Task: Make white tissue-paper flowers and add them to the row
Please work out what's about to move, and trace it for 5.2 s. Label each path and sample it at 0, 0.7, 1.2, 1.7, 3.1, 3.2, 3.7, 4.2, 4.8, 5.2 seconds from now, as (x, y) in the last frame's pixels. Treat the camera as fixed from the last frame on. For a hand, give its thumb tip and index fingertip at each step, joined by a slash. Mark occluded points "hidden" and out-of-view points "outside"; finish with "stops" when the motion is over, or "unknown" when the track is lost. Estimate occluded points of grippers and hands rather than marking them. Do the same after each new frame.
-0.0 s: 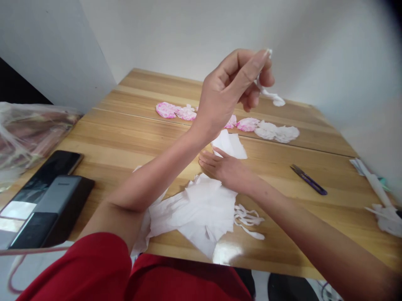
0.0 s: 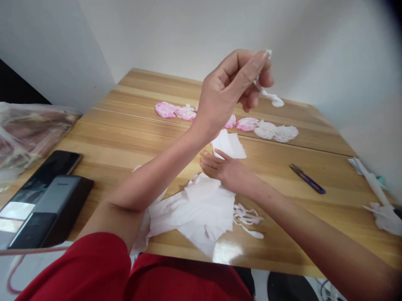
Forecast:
twisted white tissue strip: (262, 89) (275, 98) (272, 100) (272, 103) (273, 107) (275, 108) (275, 112) (273, 111) (271, 113) (272, 115)
left hand: (266, 51)/(262, 75) (285, 60)/(279, 85) (290, 61)/(279, 87) (286, 65)/(280, 90) (291, 68)/(278, 95) (292, 67)/(281, 96) (288, 76)/(280, 100) (284, 75)/(278, 100) (285, 78)/(275, 101) (283, 81)/(276, 101)
right hand: (214, 170)/(200, 168) (202, 151)/(188, 147) (209, 166)/(197, 167) (209, 167)/(196, 165) (258, 183)/(240, 177) (271, 188)/(250, 181) (219, 173)/(203, 165) (227, 177)/(214, 174) (203, 162)/(203, 165) (210, 166)/(214, 171)

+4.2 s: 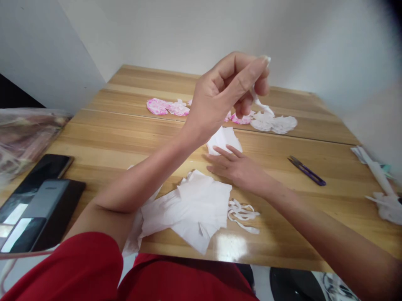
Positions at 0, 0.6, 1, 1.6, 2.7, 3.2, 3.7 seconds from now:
twisted white tissue strip: (257, 100) (256, 103) (257, 105) (259, 111) (266, 123) (263, 125) (261, 139)
left hand: (266, 57)/(261, 87) (268, 61)/(259, 88) (267, 65)/(260, 88) (272, 77)/(263, 99) (277, 89)/(265, 109) (273, 95)/(266, 112) (274, 113)/(259, 128)
right hand: (222, 173)/(208, 170) (197, 158)/(197, 162) (204, 162)/(209, 167) (212, 169)/(216, 173) unknown

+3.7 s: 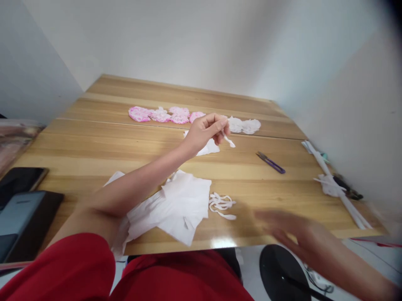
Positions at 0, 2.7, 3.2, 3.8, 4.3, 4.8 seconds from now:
twisted white tissue strip: (226, 137) (232, 110) (237, 104) (231, 108) (209, 63) (221, 85)
left hand: (232, 117)/(225, 128) (225, 110)/(219, 118) (230, 122)/(222, 135) (216, 110)/(210, 122) (218, 84)/(213, 102) (208, 91)/(203, 104)

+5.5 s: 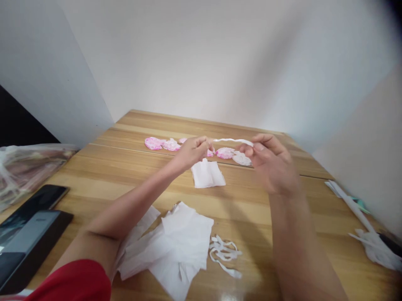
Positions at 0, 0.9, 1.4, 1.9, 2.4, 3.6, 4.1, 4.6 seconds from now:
twisted white tissue strip: (232, 140) (237, 138) (226, 149) (235, 158) (234, 149) (229, 158) (226, 146) (231, 150)
left hand: (213, 142)/(210, 153) (218, 151)/(214, 159) (222, 143)/(216, 158) (224, 152)/(218, 163) (236, 169)/(218, 182) (225, 180)/(218, 188) (209, 144)/(203, 152) (225, 167)/(218, 173)
right hand: (252, 144)/(249, 140) (259, 149)/(252, 143) (230, 157)/(222, 149) (243, 160)/(239, 149) (243, 156)/(239, 140) (234, 157)/(221, 156) (239, 151)/(236, 153) (240, 149)/(229, 146)

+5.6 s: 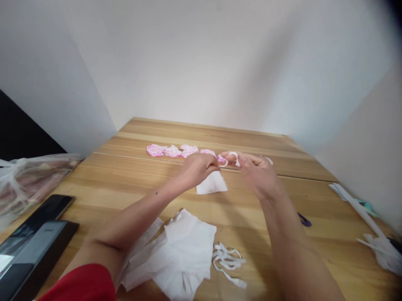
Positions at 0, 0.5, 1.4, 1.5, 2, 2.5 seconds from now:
twisted white tissue strip: (231, 154) (218, 142) (226, 157) (227, 156) (232, 158) (221, 156)
left hand: (218, 166)/(216, 169) (215, 147)/(210, 156) (217, 152)/(214, 164) (217, 155)/(211, 162) (225, 168)/(219, 174) (209, 151)/(206, 156)
right hand: (238, 154)/(226, 159) (235, 155)/(234, 159) (234, 160)/(228, 165) (235, 160)/(232, 169) (231, 159)/(224, 151) (234, 163)/(230, 173)

